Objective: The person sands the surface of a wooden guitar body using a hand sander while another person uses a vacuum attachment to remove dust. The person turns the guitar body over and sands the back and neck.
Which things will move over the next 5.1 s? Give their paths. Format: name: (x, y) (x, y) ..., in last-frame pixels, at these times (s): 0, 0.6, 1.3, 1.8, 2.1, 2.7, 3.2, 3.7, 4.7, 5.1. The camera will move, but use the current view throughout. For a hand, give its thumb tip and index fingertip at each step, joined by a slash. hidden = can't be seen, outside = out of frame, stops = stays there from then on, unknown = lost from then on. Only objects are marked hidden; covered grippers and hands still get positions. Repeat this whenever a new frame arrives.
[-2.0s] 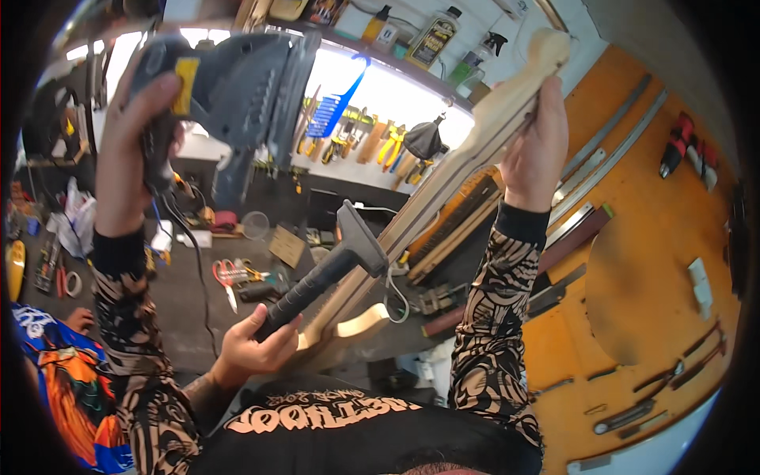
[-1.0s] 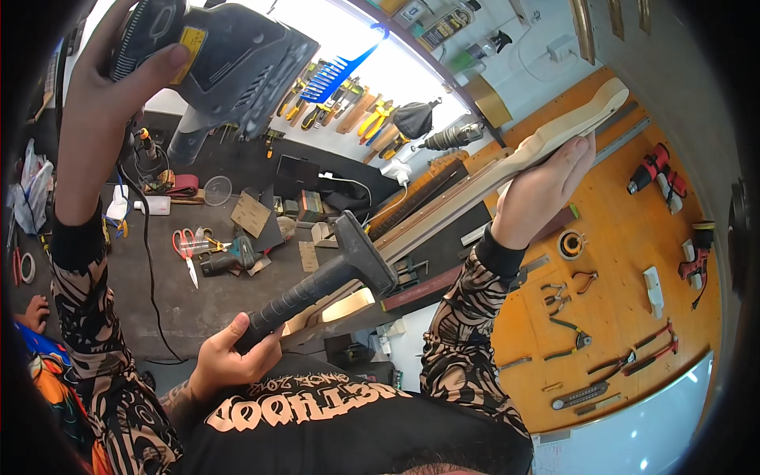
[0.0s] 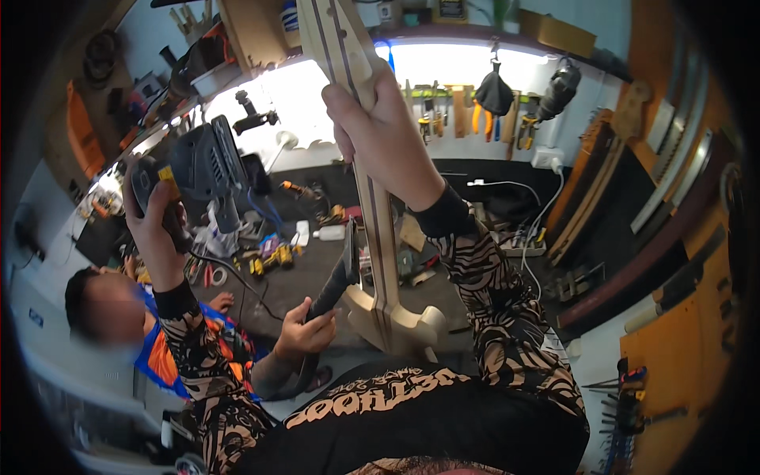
gray electric hand sander: (196, 170) (181, 183) (251, 206) (256, 187) (265, 175) (263, 168) (262, 164) (259, 163) (266, 162) (265, 160)
unfinished wooden guitar: (375, 214) (383, 232) (361, 210) (334, 207) (337, 199) stops
left hand: (162, 180)/(138, 151) (142, 196)/(115, 170) (218, 220)/(188, 176) (220, 198)/(208, 150) (227, 184)/(216, 134) (225, 178)/(219, 127) (224, 175)/(214, 123) (222, 175)/(216, 121) (225, 176)/(218, 121) (227, 170)/(218, 120)
right hand: (331, 91)/(343, 73) (318, 87)/(368, 34) (332, 14)/(328, 16) (302, 12)/(338, 16) (312, 8)/(340, 13) (309, 9)/(341, 11) (311, 13)/(339, 14) (314, 14)/(341, 15) (315, 6)/(342, 10) (321, 6)/(347, 11)

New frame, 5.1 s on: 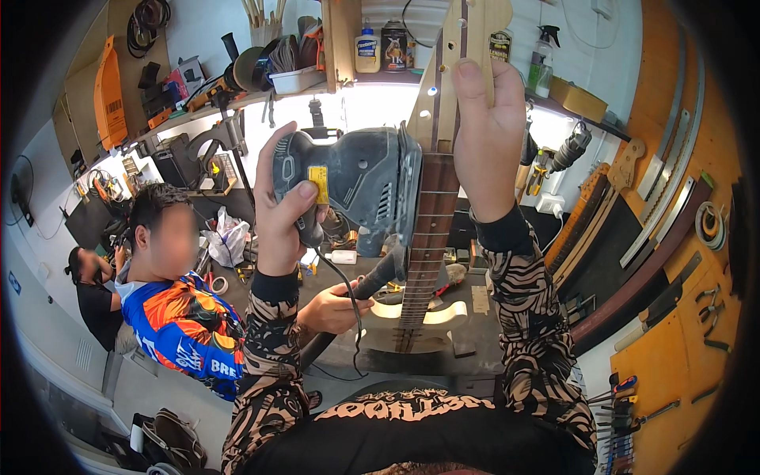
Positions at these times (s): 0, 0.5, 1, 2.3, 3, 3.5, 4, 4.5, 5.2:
gray electric hand sander: (347, 180) (334, 162) (318, 124) (318, 123) (315, 111) (315, 125) (309, 135) (285, 151) (296, 143)
unfinished wooden guitar: (432, 226) (439, 224) (433, 223) (429, 222) (436, 227) (438, 222) (440, 223) (457, 232) (472, 230)
left hand: (313, 183)/(292, 127) (293, 170)/(278, 122) (261, 139)/(274, 104) (265, 138)/(292, 126) (273, 112)/(267, 73) (251, 152)/(282, 138) (252, 166)/(283, 152) (228, 165)/(249, 145) (235, 156)/(253, 138)
right hand: (466, 62)/(461, 66) (469, 61)/(466, 66) (456, 63)/(454, 68) (446, 60)/(447, 62) (449, 64)/(452, 66) (453, 61)/(452, 63) (470, 67)/(466, 68) (507, 91)/(493, 92) (522, 83)/(521, 75)

